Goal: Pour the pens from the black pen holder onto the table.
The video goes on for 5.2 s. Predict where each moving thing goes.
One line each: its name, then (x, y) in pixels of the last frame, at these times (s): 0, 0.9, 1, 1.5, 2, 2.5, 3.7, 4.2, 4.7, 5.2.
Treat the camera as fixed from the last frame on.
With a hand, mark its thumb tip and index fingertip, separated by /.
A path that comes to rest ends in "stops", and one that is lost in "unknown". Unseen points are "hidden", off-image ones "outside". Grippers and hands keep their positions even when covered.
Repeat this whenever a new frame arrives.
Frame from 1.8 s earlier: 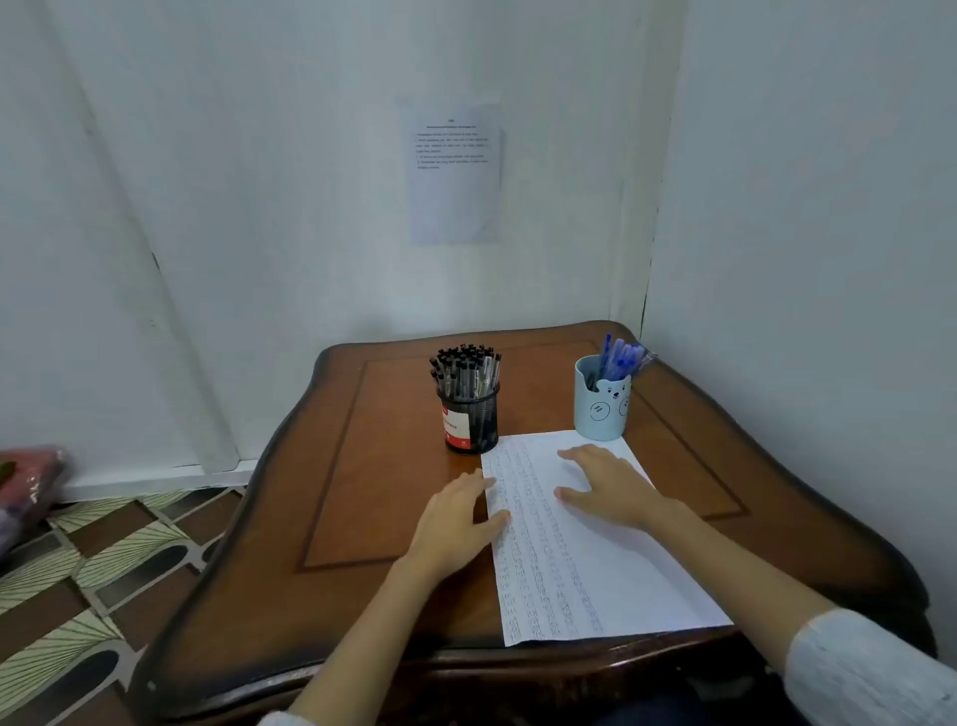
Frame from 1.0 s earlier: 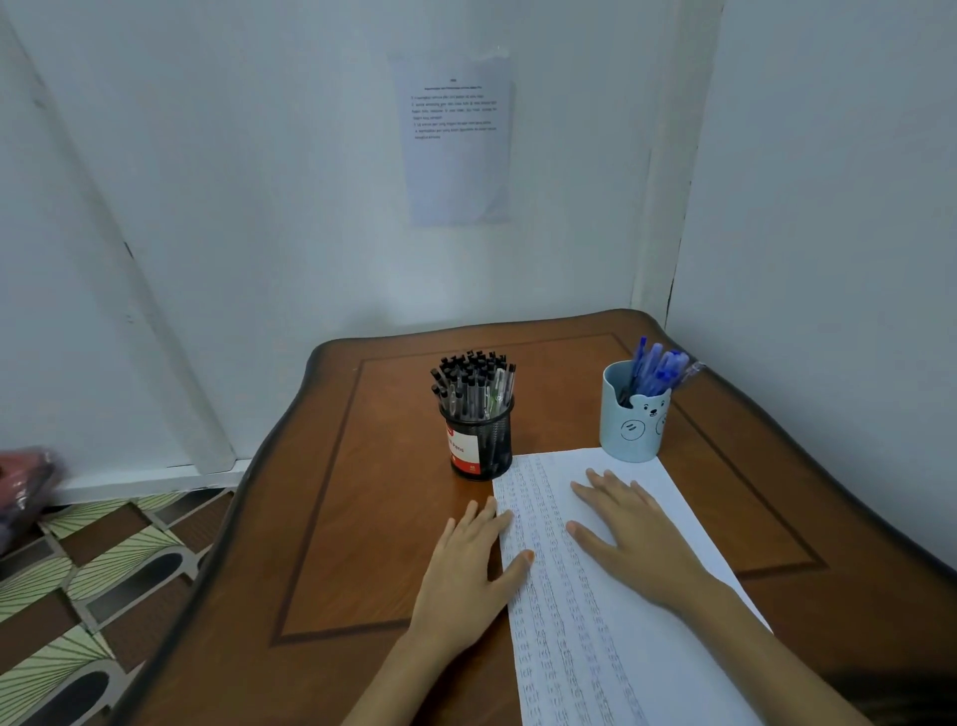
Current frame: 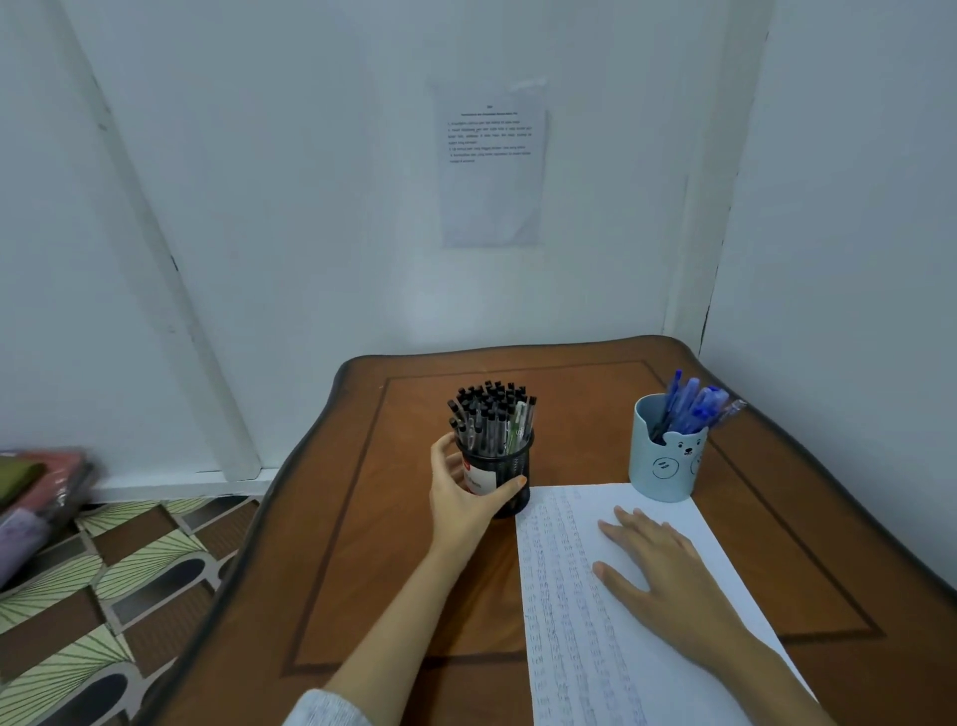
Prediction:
black mesh pen holder: (496, 475) (372, 551) (373, 554) (358, 548) (326, 548) (318, 548) (277, 527) (261, 531) (273, 521) (287, 504)
bunch of black pens: (493, 424) (424, 539) (426, 546) (423, 552) (415, 554) (402, 552) (409, 555) stops
left hand: (525, 484)/(463, 432) (376, 599)/(386, 514) (374, 603)/(385, 518) (336, 597)/(370, 528) (308, 597)/(340, 522) (313, 606)/(330, 524) (311, 559)/(251, 507) (308, 555)/(227, 517) (319, 543)/(230, 511) (337, 528)/(238, 493)
right hand: (601, 563)/(592, 512) (409, 597)/(454, 467) (395, 627)/(441, 469) (426, 610)/(418, 483) (427, 612)/(423, 489) (395, 622)/(410, 479) (384, 623)/(401, 488) (390, 659)/(403, 496) (403, 673)/(440, 501) (390, 638)/(438, 485)

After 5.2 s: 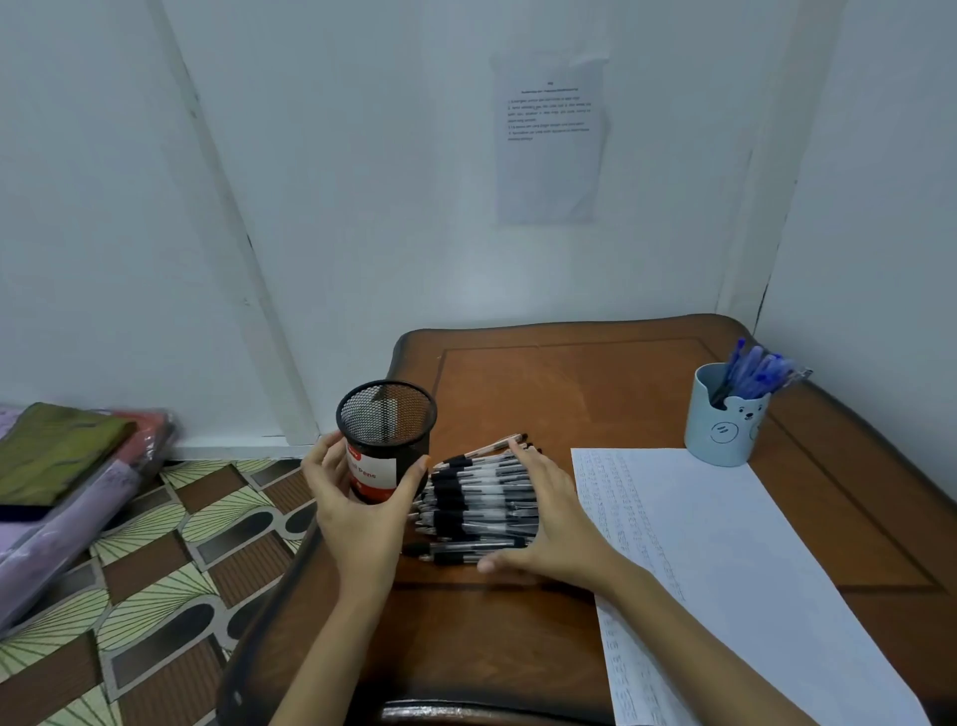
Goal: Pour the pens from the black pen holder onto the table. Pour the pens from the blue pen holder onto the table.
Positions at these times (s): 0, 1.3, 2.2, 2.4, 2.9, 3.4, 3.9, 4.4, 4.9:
black mesh pen holder: (386, 440) (569, 391) stops
light blue bear pen holder: (725, 416) (725, 416) (755, 418) (840, 426) (924, 500) (941, 501) outside outside outside
bunch of blue pens: (757, 374) (757, 374) (779, 379) (816, 413) (867, 508) (855, 529) (889, 527) (909, 526) (908, 531)
left hand: (426, 465)/(345, 428) (595, 405)/(530, 351) (681, 496)/(633, 454) (681, 498)/(632, 456) (676, 500)/(638, 461) (799, 506)/(752, 456) (930, 564)/(850, 480) (893, 543)/(847, 488) (903, 549)/(857, 484)
right hand: (472, 562)/(509, 437) (627, 487)/(628, 452) (727, 429)/(775, 386) (800, 460)/(843, 400) (917, 544)/(919, 455) outside/(932, 456) outside outside outside

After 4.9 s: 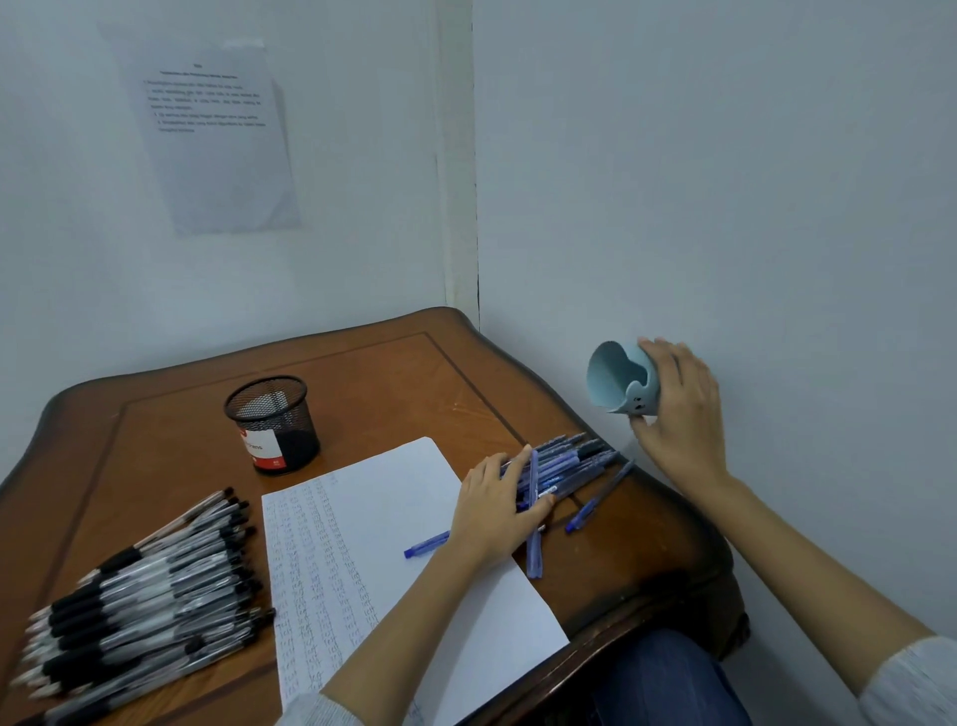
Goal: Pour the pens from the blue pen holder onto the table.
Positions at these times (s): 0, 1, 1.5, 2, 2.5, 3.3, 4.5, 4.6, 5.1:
light blue bear pen holder: (631, 379) (522, 372) (440, 380) stops
bunch of blue pens: (556, 475) (529, 485) (529, 485) (529, 485) (539, 483) stops
left hand: (554, 491)/(530, 443) (469, 444)/(459, 420) (406, 475)/(385, 447) (410, 473)/(403, 453) (519, 535)/(490, 469) (517, 469)/(484, 430) (460, 497)/(451, 469) (451, 501)/(447, 464) (443, 524)/(437, 486)
right hand: (634, 414)/(642, 343) (501, 385)/(538, 349) (424, 397)/(457, 355) (533, 396)/(534, 376) (599, 460)/(606, 429) (614, 452)/(614, 425) (623, 463)/(604, 461) (618, 463)/(600, 462) (609, 456)/(599, 462)

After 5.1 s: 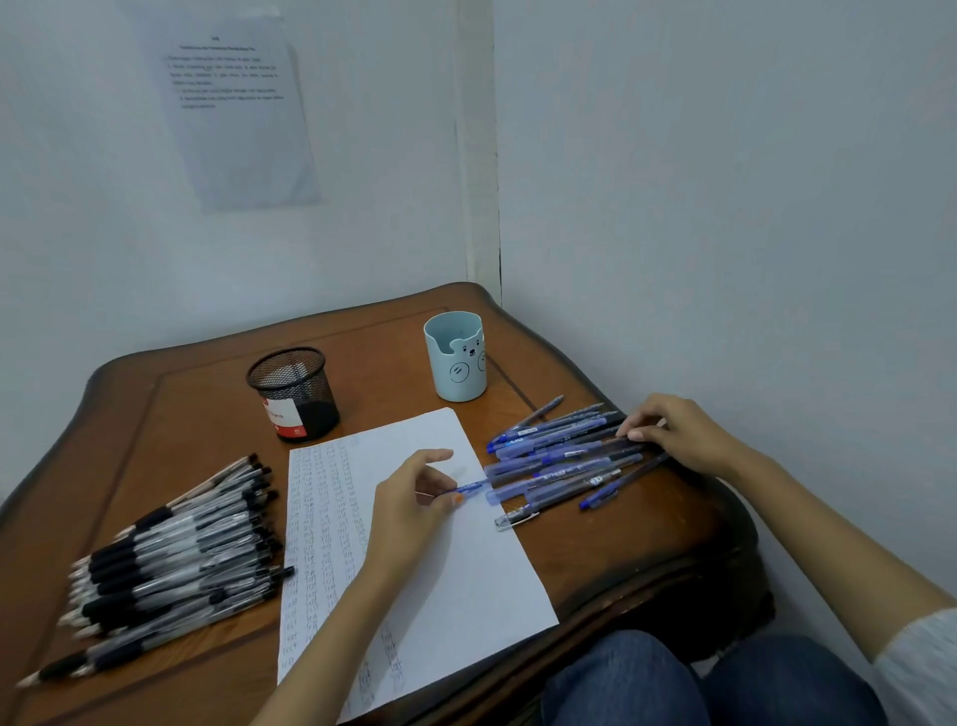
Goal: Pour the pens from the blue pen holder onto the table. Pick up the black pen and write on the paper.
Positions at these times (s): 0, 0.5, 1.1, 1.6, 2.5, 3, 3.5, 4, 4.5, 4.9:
clear pen with black grip: hidden hidden hidden hidden hidden (209, 549) (356, 453) (433, 454) (395, 407) (396, 390)
left hand: (456, 493)/(451, 456) (523, 439)/(522, 416) (520, 415)/(495, 400) (353, 501)/(349, 468) (150, 565)/(151, 516) (147, 572)/(157, 524) (185, 548)/(194, 501) (366, 526)/(344, 489) (368, 493)/(346, 482) (370, 496)/(347, 483)
right hand: (628, 429)/(618, 435) (609, 434)/(599, 433) (622, 407)/(616, 397) (441, 449)/(428, 426) (294, 524)/(281, 516) (258, 527)/(258, 521) (382, 392)/(366, 398) (421, 389)/(400, 381) (406, 379)/(377, 405) (346, 396)/(370, 414)

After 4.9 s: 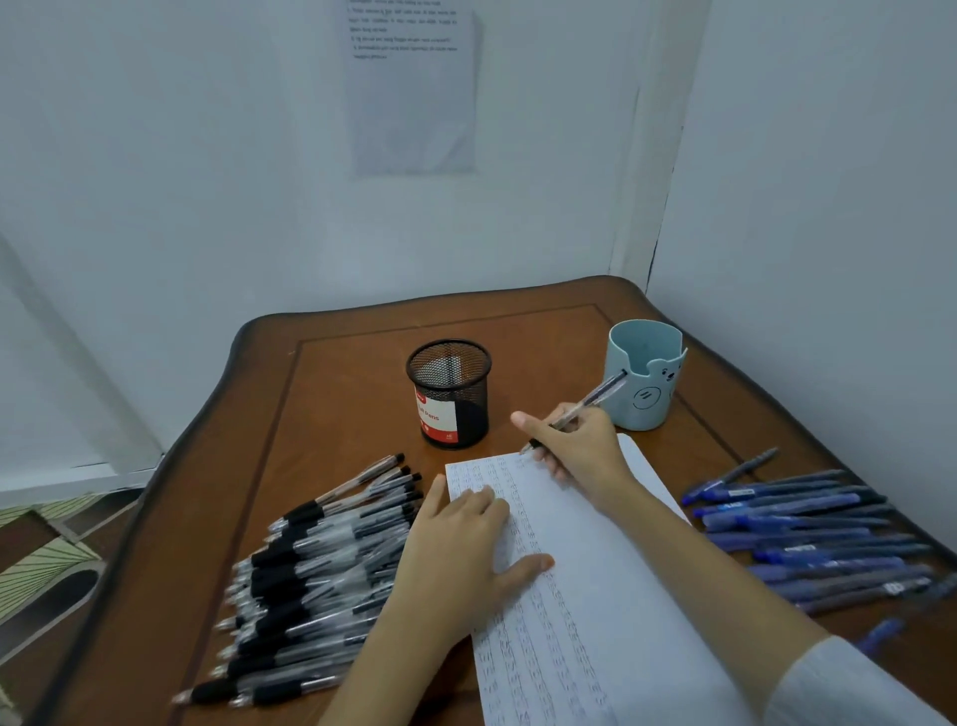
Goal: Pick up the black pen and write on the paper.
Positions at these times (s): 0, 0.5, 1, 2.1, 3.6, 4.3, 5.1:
clear pen with black grip: (576, 412) (567, 421) (567, 422) (571, 420) (539, 403) (551, 403) (551, 403)
left hand: (560, 555)/(510, 516) (557, 551)/(520, 490) (558, 553)/(514, 520) (553, 561)/(522, 487) (547, 561)/(514, 488) (402, 467)/(410, 453) (429, 504)/(440, 491)
right hand: (516, 409)/(539, 434) (528, 425)/(544, 447) (527, 429)/(543, 447) (531, 427)/(545, 448) (527, 400)/(534, 392) (439, 471)/(435, 476) (571, 375)/(546, 380)

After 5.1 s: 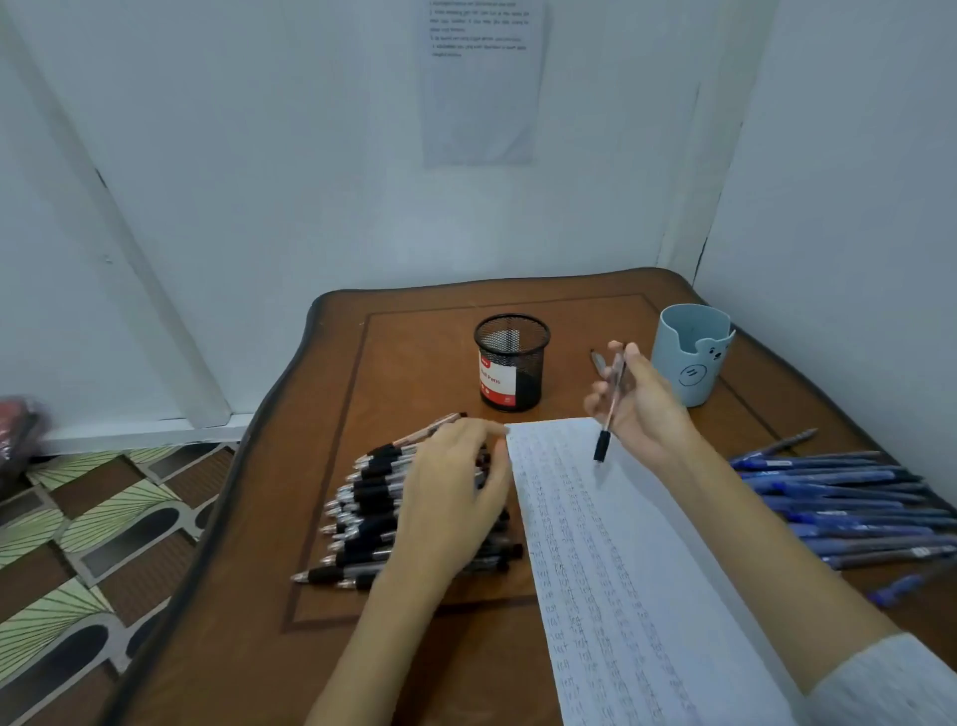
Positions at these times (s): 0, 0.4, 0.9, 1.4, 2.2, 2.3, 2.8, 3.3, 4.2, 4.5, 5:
clear pen with black grip: (610, 410) (651, 435) (612, 388) (623, 388) (621, 393) (621, 393) (624, 393) (626, 392) (622, 376) (603, 371) (607, 374)
left hand: (503, 440)/(510, 432) (624, 560)/(619, 541) (629, 574)/(629, 539) (627, 576)/(629, 542) (625, 578)/(625, 546) (626, 580)/(625, 547) (626, 579)/(625, 548) (626, 578)/(625, 548) (629, 581)/(629, 554) (628, 567)/(623, 560) (626, 574)/(620, 550)
right hand: (625, 347)/(602, 350) (658, 375)/(636, 368) (595, 363)/(592, 394) (584, 383)/(605, 409) (590, 399)/(610, 412) (589, 399)/(611, 412) (593, 397)/(607, 410) (594, 394)/(611, 409) (611, 362)/(606, 360) (585, 373)/(594, 353) (605, 406)/(597, 398)

